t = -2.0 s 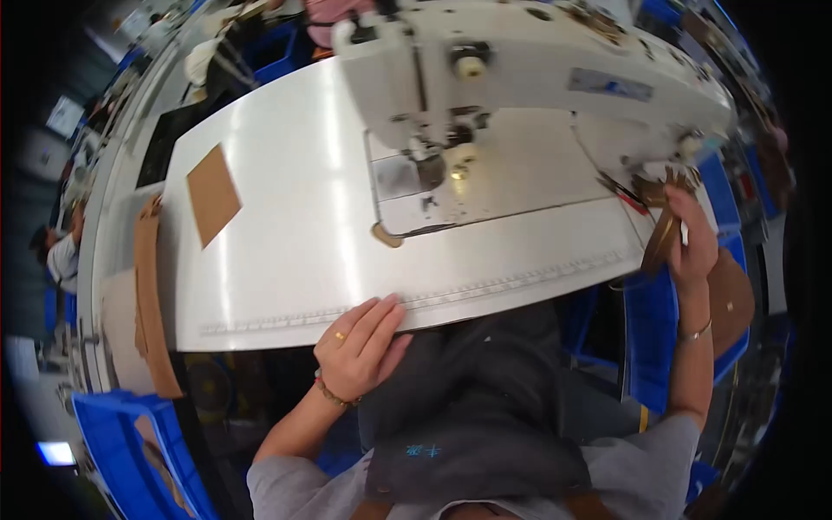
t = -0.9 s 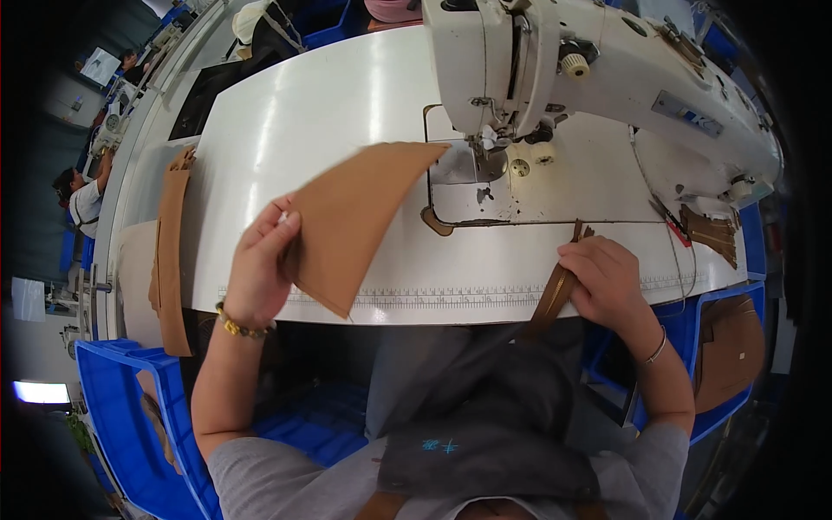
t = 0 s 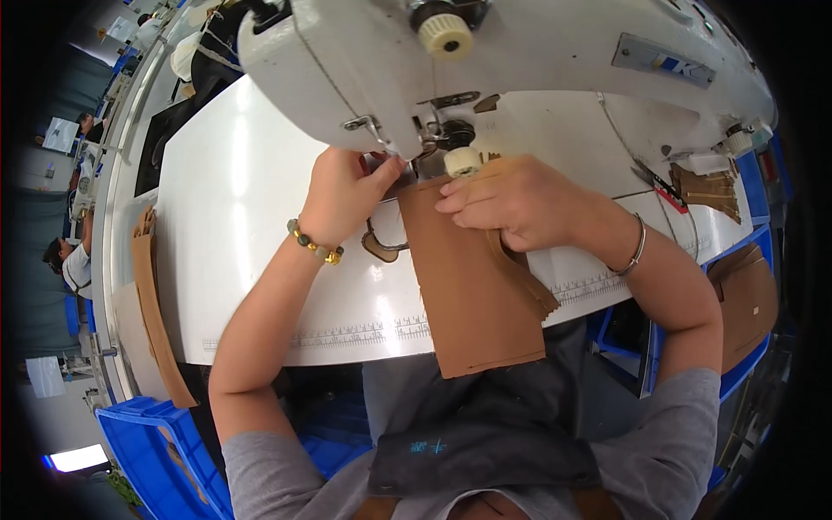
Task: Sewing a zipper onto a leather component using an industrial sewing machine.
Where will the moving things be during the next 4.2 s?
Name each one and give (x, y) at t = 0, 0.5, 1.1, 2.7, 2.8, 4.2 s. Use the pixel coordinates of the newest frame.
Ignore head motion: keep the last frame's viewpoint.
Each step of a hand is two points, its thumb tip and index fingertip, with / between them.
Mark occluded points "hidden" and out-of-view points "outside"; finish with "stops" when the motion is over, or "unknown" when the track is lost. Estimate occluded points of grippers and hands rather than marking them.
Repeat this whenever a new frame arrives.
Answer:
brown zipper with gold teeth: (520, 270) (521, 278) (492, 213) (487, 269) (487, 268) (452, 266)
left hand: (399, 164)/(392, 156) (383, 206)/(374, 177) (447, 265)/(428, 199) (383, 180)/(391, 151) (375, 171)/(379, 147) (409, 236)/(419, 197)
right hand: (490, 216)/(473, 221) (476, 220)/(467, 224) (444, 167)/(441, 159) (463, 226)/(447, 199) (463, 226)/(446, 201) (451, 216)/(439, 200)

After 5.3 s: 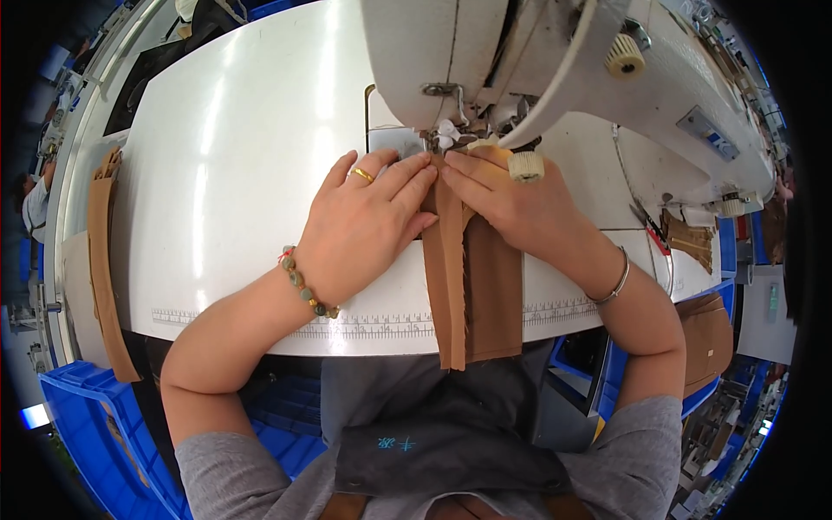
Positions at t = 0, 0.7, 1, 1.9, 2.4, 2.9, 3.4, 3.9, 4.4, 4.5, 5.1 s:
small brown rectangular fabric piece: (476, 263) (472, 251) (468, 248) (473, 247) (476, 256) stops
brown zipper with gold teeth: (452, 260) (443, 242) (440, 246) (444, 252) (460, 253) (452, 252) (447, 256) (453, 255) stops
left hand: (420, 217)/(429, 166) (413, 357)/(437, 331) (414, 356)/(433, 334) (440, 257)/(436, 181) (432, 282)/(431, 205) (427, 285)/(429, 182) (419, 283)/(429, 182) (428, 282)/(429, 182) (432, 275)/(427, 179) (434, 274)/(427, 178) (435, 265)/(435, 169)
right hand: (473, 196)/(451, 164) (472, 283)/(446, 265) (468, 329)/(447, 307) (480, 368)/(463, 344) (464, 244)/(446, 220) (461, 238)/(444, 211) (456, 243)/(445, 199) (465, 256)/(445, 204) (464, 266)/(442, 201) (464, 266)/(442, 201) (466, 255)/(449, 191)

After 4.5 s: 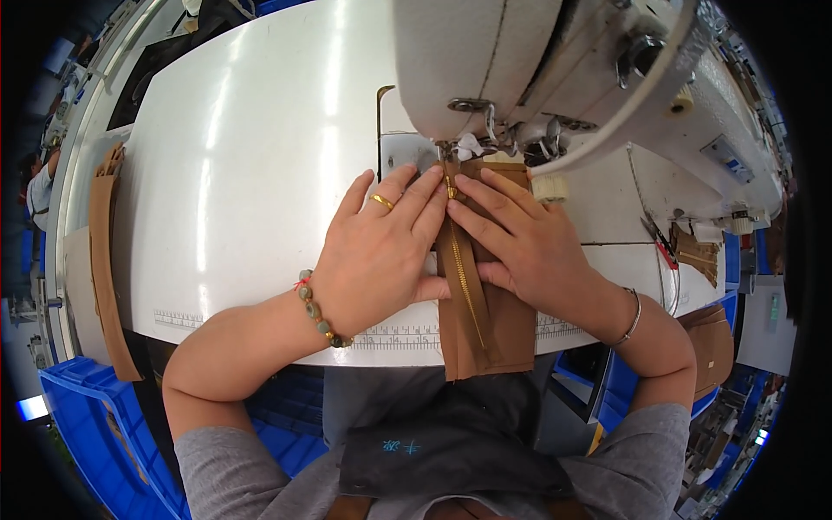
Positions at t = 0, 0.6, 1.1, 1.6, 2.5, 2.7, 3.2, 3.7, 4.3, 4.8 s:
small brown rectangular fabric piece: (487, 270) (488, 265) (489, 262) (496, 251) (496, 256) (494, 263) (489, 262) (493, 259) (489, 267) (524, 337)
brown zipper with gold teeth: (462, 265) (465, 262) (474, 258) (458, 244) (460, 257) (459, 263) (462, 255) (462, 255) (461, 267) (447, 329)
large brown leather panel with slot: hidden hidden hidden hidden hidden hidden hidden (103, 223) (324, 335) (427, 331)
left hand: (444, 283)/(440, 186) (445, 274)/(448, 177) (442, 287)/(466, 206) (443, 320)/(461, 280) (448, 355)/(462, 319) (457, 359)/(464, 319) (437, 375)/(451, 360) (112, 287)/(103, 281) (353, 394)/(381, 310) (448, 291)/(481, 224)
right hand: (474, 275)/(455, 209) (476, 264)/(461, 199) (489, 265)/(480, 220) (477, 361)/(461, 347) (476, 385)/(493, 368) (468, 279)/(475, 230) (462, 313)/(452, 204) (467, 312)/(458, 195) (460, 313)/(453, 199) (464, 278)/(457, 216)

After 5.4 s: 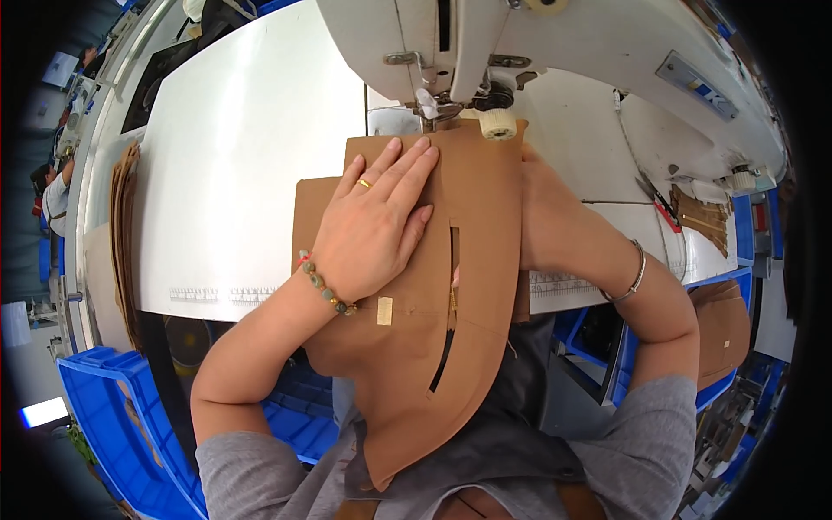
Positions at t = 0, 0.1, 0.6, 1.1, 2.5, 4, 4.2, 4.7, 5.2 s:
small brown rectangular fabric piece: (521, 299) (523, 301) (523, 300) (518, 297) hidden (524, 285) (527, 247) (524, 274) (527, 277)
brown zipper with gold teeth: (452, 296) (455, 292) (454, 279) (448, 253) (449, 227) stops
large brown leather panel with slot: (416, 286) (416, 285) (416, 284) (407, 255) (404, 234) stops
left hand: (419, 206)/(431, 145) (418, 206)/(429, 145) (420, 201)/(428, 147) (413, 169)/(417, 124) (410, 189)/(428, 146) (406, 185)/(426, 144) (418, 194)/(426, 145) (427, 205)/(426, 146) (425, 202)/(425, 144)
right hand: (455, 267)/(441, 181) (458, 260)/(443, 182) (464, 224)/(447, 179) (475, 224)/(448, 177) (480, 223)/(440, 173) (478, 221)/(443, 178) (518, 174)/(507, 150) (455, 210)/(452, 146) (455, 207)/(454, 148)

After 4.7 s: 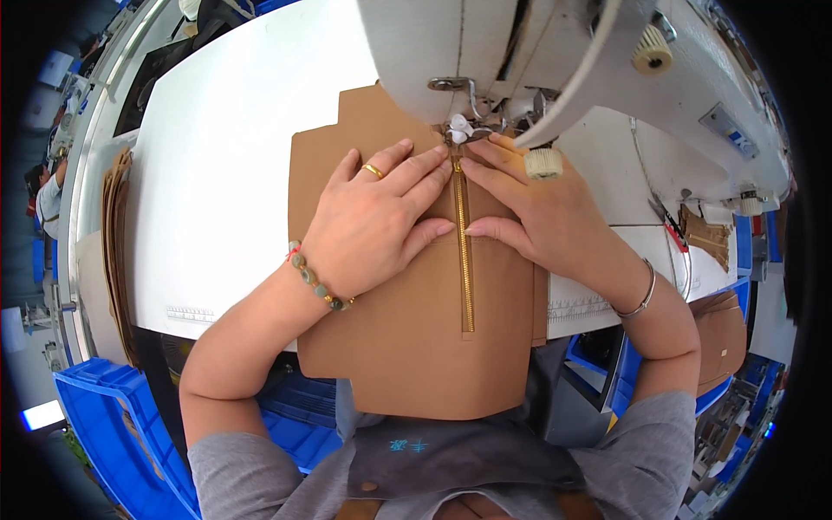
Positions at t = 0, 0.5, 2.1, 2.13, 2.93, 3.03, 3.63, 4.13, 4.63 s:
small brown rectangular fabric piece: (539, 299) (542, 301) (542, 275) (542, 274) (542, 285) (541, 284) (543, 297) (543, 289) (540, 285)
brown zipper with gold teeth: (464, 247) (467, 246) (468, 242) (468, 241) (466, 242) (466, 242) (467, 240) (466, 231) (464, 224)
left hand: (442, 226)/(442, 163) (439, 222)/(441, 161) (440, 221)/(444, 161) (440, 222)/(444, 162) (434, 230)/(456, 187) (434, 230)/(454, 187) (448, 257)/(441, 179) (449, 242)/(439, 163) (448, 235)/(439, 158)
right hand: (471, 232)/(470, 164) (470, 229)/(471, 167) (560, 106)/(536, 97) (561, 105)/(536, 97) (467, 192)/(472, 175) (466, 202)/(468, 180) (469, 244)/(472, 184) (466, 230)/(470, 172) (464, 227)/(471, 173)

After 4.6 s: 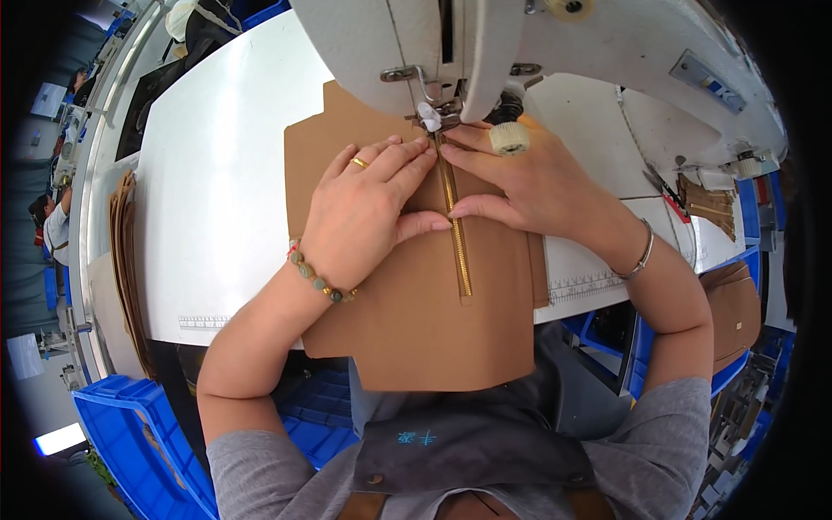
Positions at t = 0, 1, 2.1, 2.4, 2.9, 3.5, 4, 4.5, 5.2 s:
small brown rectangular fabric piece: (538, 266) (534, 219) (532, 233) (535, 228) (538, 230) (538, 231) (534, 216) (536, 219) (521, 157)
left hand: (442, 225)/(425, 151) (437, 341)/(443, 287) (407, 310)/(423, 284) (436, 354)/(457, 298) (439, 342)/(461, 299) (450, 349)/(462, 296) (490, 392)/(455, 303) (451, 299)/(443, 208) (452, 305)/(440, 210)
right hand: (456, 215)/(459, 162) (548, 301)/(557, 293) (493, 321)/(478, 301) (489, 345)/(478, 314) (495, 336)/(484, 309) (510, 345)/(495, 320) (487, 325)/(481, 300) (482, 330)/(483, 307) (483, 302)/(470, 215)

